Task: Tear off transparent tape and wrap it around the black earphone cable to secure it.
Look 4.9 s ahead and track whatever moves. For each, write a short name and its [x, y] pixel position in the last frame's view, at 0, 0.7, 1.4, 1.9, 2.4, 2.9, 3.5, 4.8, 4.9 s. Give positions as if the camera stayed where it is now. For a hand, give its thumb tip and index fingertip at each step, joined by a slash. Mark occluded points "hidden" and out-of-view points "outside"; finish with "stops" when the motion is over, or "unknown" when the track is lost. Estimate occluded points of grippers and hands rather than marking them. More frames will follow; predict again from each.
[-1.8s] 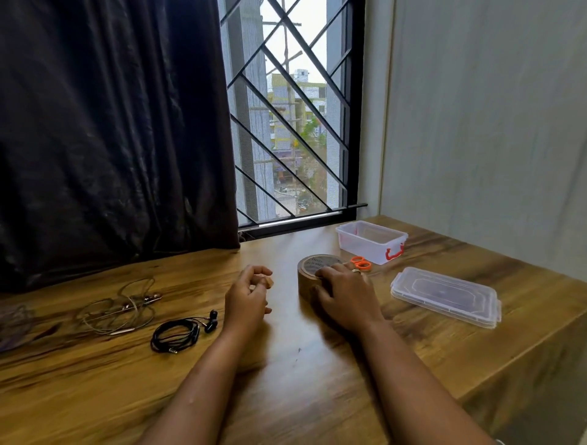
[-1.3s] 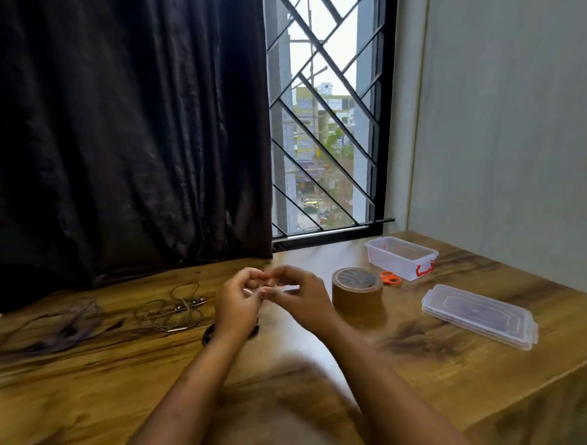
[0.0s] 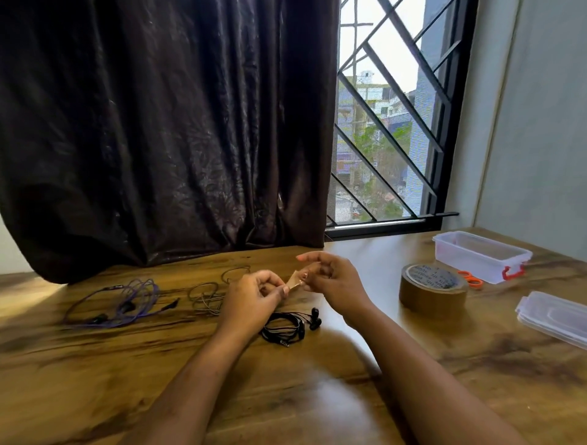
small piece of tape: [294, 281] [287, 283] [295, 275] [287, 300] [291, 294] [297, 284] [292, 287] [293, 280] [294, 279]
black coiled earphones: [287, 328] [287, 328] [287, 328] [284, 333] [288, 328] [290, 316] [289, 309] stops
left hand: [288, 288]/[288, 290] [286, 283]/[283, 280] [283, 298]/[272, 299] [282, 306]/[279, 305] [285, 297]/[290, 299] [294, 305]/[292, 295] [292, 293]/[291, 284] [292, 286]/[293, 282] [292, 285]/[291, 282]
right hand: [302, 275]/[296, 261] [291, 279]/[286, 265] [300, 275]/[300, 242] [290, 304]/[274, 274] [283, 303]/[276, 271] [289, 294]/[287, 257] [290, 281]/[293, 251] [292, 276]/[296, 247] [292, 275]/[296, 247]

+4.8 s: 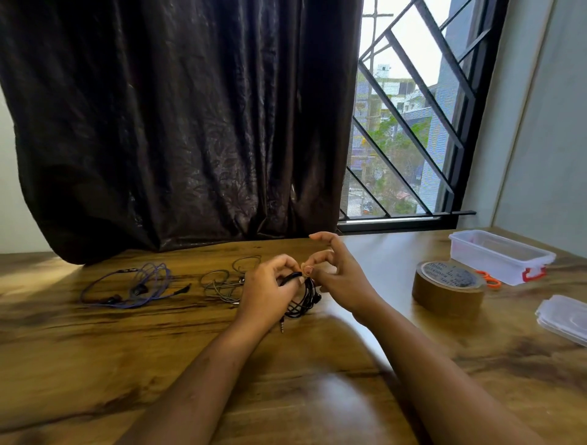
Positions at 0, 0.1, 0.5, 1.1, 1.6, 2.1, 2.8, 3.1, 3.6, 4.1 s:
black coiled earphones: [301, 295] [301, 296] [300, 294] [303, 293] [299, 293] [301, 296] [303, 297] [305, 297] [300, 291] [313, 296]
left hand: [304, 276]/[305, 272] [303, 276]/[303, 272] [305, 277]/[298, 271] [308, 271]/[309, 258] [301, 271]/[296, 268] [301, 276]/[301, 283] [299, 278]/[305, 279] [302, 280]/[309, 280] [288, 272]/[294, 275] [296, 295]/[301, 287]
right hand: [304, 266]/[309, 238] [304, 266]/[310, 237] [305, 264]/[307, 242] [305, 264]/[305, 262] [297, 280]/[296, 264] [301, 281]/[299, 268] [294, 284]/[299, 273] [301, 269]/[304, 276] [298, 277]/[302, 269] [320, 279]/[324, 282]

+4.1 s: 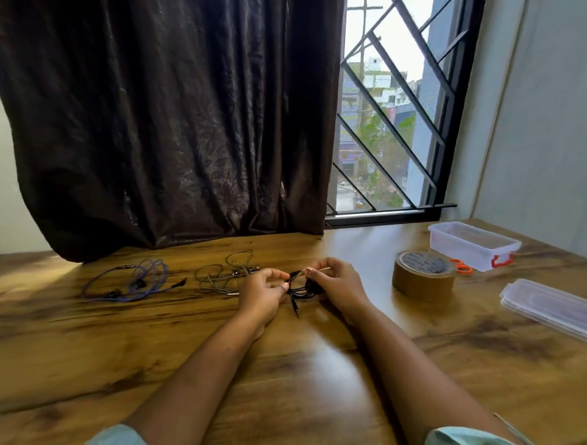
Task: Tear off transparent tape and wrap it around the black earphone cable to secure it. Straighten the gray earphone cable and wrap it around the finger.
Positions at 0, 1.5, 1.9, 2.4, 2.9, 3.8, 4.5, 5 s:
black coiled earphones: [302, 286] [492, 326] stops
gray earphones: [225, 275] [225, 275] [225, 275] [238, 276] [263, 277] [263, 269] [256, 278] [246, 282]
left hand: [284, 284]/[289, 277] [412, 293]/[423, 290] [233, 266]/[236, 263] [214, 267]/[217, 257] [244, 276]/[239, 279] [235, 258]/[237, 253] [239, 265]/[238, 246] [230, 275]/[233, 249]
right hand: [306, 269]/[310, 272] [478, 298]/[464, 290] [320, 309]/[307, 305] [250, 280]/[254, 254] [305, 272]/[292, 276] [295, 240]/[283, 246] [269, 247]/[270, 246] [258, 289]/[252, 268]

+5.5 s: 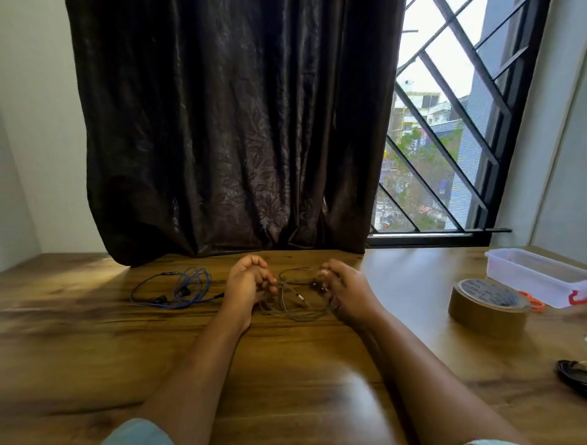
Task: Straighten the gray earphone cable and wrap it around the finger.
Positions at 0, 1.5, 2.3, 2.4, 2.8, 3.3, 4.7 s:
gray earphones: [298, 295] [302, 274] [310, 309] [316, 311] [321, 292] [319, 295] [330, 288]
left hand: [259, 284]/[268, 269] [188, 240]/[236, 245] [286, 262]/[293, 262] [287, 265]/[292, 263] [273, 264]/[278, 261] [287, 263]/[293, 263] [274, 285]/[283, 269]
right hand: [321, 271]/[315, 277] [360, 246]/[355, 262] [284, 286]/[288, 273] [297, 281]/[293, 281] [378, 233]/[366, 232] [339, 265]/[330, 257] [371, 241]/[355, 247]

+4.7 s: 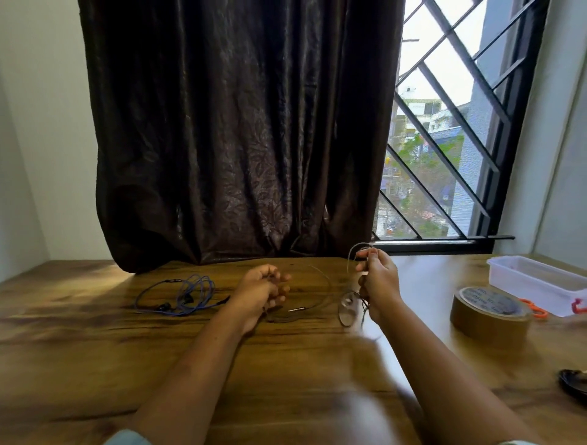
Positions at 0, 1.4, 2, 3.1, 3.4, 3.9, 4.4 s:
gray earphones: [330, 296] [318, 298] [301, 310] [299, 310] [299, 309] [301, 312] [308, 313]
left hand: [276, 293]/[284, 276] [294, 267]/[295, 266] [294, 256]/[299, 255] [254, 241]/[263, 253] [225, 248]/[239, 257] [213, 252]/[223, 259] [291, 251]/[294, 247]
right hand: [372, 249]/[356, 255] [345, 265]/[342, 244] [320, 255]/[311, 260] [334, 253]/[341, 275] [323, 274]/[332, 277] [320, 268]/[319, 275] [321, 248]/[300, 267]

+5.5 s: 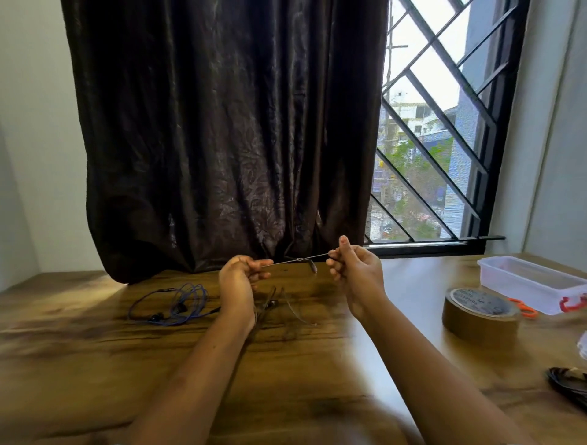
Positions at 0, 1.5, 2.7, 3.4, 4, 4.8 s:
gray earphones: [292, 284] [291, 324] [300, 334] [294, 330] [307, 334] [310, 350]
left hand: [248, 270]/[255, 266] [288, 260]/[287, 265] [277, 255]/[274, 257] [287, 261]/[272, 249] [254, 256]/[253, 255] [294, 261]/[287, 256]
right hand: [342, 237]/[332, 251] [303, 276]/[300, 269] [301, 271]/[300, 282] [291, 282]/[293, 277] [342, 262]/[330, 266] [299, 274]/[294, 276]

